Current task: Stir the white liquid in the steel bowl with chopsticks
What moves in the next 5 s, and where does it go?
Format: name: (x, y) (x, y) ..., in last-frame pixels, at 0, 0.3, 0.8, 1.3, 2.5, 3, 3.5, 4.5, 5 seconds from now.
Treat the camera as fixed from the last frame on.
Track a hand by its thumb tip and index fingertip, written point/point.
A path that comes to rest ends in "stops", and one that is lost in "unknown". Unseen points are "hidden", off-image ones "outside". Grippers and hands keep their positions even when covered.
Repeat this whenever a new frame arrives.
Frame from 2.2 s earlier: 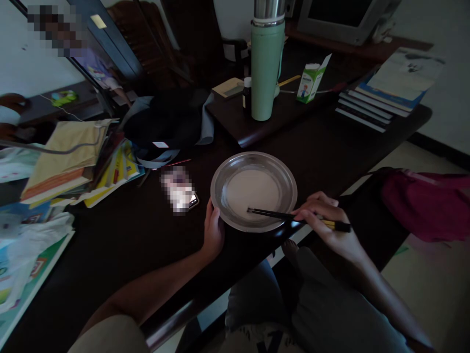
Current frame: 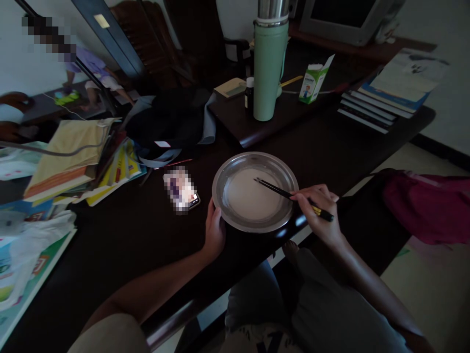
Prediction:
pair of black chopsticks with gold bands: (294, 197) (316, 216) (287, 198) (306, 218) (282, 201) (315, 217) (289, 198) (301, 200) (289, 211)
right hand: (296, 195)/(290, 202) (316, 204)/(310, 215) (291, 197)/(285, 202) (308, 209)/(302, 219) (288, 198)/(281, 204) (315, 205)/(309, 218) (293, 197)/(286, 203) (303, 196)/(296, 204) (293, 207)/(287, 215)

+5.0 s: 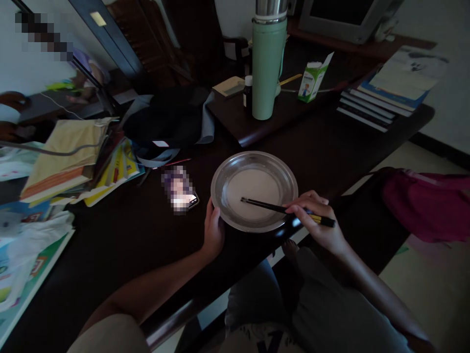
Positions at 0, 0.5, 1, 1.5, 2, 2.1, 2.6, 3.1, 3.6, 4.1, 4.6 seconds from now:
pair of black chopsticks with gold bands: (288, 211) (317, 205) (281, 206) (318, 211) (283, 196) (295, 196) (295, 214) (312, 200) (283, 207) (320, 206) (281, 201)
right hand: (292, 206)/(286, 214) (318, 196)/(310, 206) (285, 203)/(279, 210) (320, 199)/(312, 212) (287, 195)/(281, 200) (296, 193)/(290, 200) (298, 205)/(292, 215) (313, 193)/(306, 203) (288, 203)/(283, 210) (321, 196)/(313, 207) (286, 199)/(280, 205)

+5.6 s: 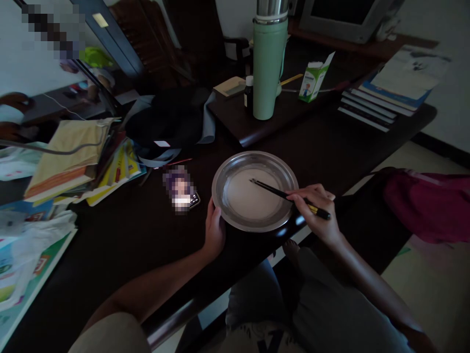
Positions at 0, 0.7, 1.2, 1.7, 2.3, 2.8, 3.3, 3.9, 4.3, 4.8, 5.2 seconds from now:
pair of black chopsticks with gold bands: (290, 197) (283, 201) (315, 211) (293, 195) (281, 205) (321, 211) (287, 196) (294, 213) (297, 196) (295, 215) (295, 197)
right hand: (294, 196)/(287, 201) (288, 198)/(281, 204) (316, 200)/(309, 211) (297, 192)/(290, 198) (287, 202)/(281, 209) (320, 199)/(314, 210) (291, 194)/(285, 200) (299, 205)/(293, 216) (299, 193)/(293, 200) (298, 206)/(292, 216) (296, 193)/(290, 199)

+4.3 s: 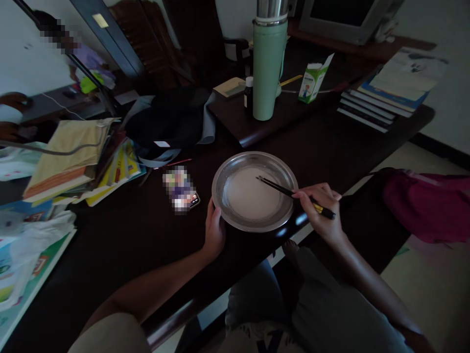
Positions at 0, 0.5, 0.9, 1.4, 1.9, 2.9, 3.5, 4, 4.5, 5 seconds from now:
pair of black chopsticks with gold bands: (296, 196) (294, 215) (294, 197) (296, 214) (308, 199) (317, 203) (283, 198) (315, 217) (294, 197) (299, 213)
right hand: (298, 193)/(292, 200) (297, 206)/(292, 216) (296, 194)/(290, 199) (298, 207)/(292, 216) (309, 193)/(302, 201) (318, 195)/(310, 205) (287, 197)/(281, 201) (314, 204)/(308, 215) (296, 195)/(290, 201) (301, 206)/(295, 215)

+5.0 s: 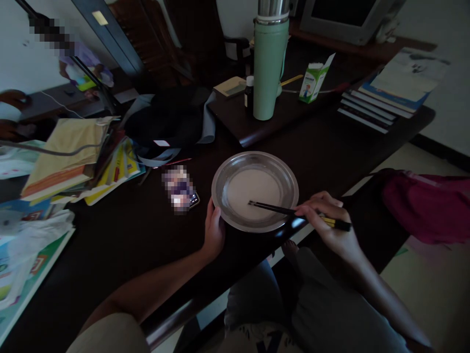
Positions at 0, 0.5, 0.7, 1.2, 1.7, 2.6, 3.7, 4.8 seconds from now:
pair of black chopsticks with gold bands: (300, 214) (307, 200) (320, 213) (285, 197) (305, 215) (305, 218) (284, 204) (288, 196)
right hand: (302, 207)/(295, 215) (309, 195)/(302, 203) (318, 201)/(311, 211) (288, 196)/(282, 202) (306, 205)/(301, 216) (305, 209)/(299, 219) (288, 201)/(283, 208) (291, 195)/(285, 201)

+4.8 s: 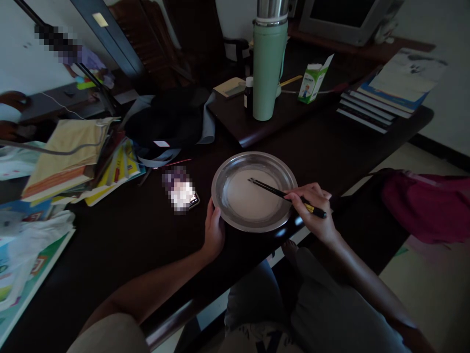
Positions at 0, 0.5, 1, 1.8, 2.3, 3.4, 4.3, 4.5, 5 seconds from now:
pair of black chopsticks with gold bands: (287, 196) (318, 217) (287, 197) (282, 203) (322, 208) (311, 216) (316, 215) (287, 214) (303, 199)
right hand: (290, 195)/(284, 200) (315, 208)/(310, 217) (290, 195)/(284, 201) (286, 200)/(280, 207) (322, 198)/(315, 210) (311, 207)/(307, 217) (316, 203)/(310, 215) (293, 207)/(288, 217) (306, 195)/(299, 203)

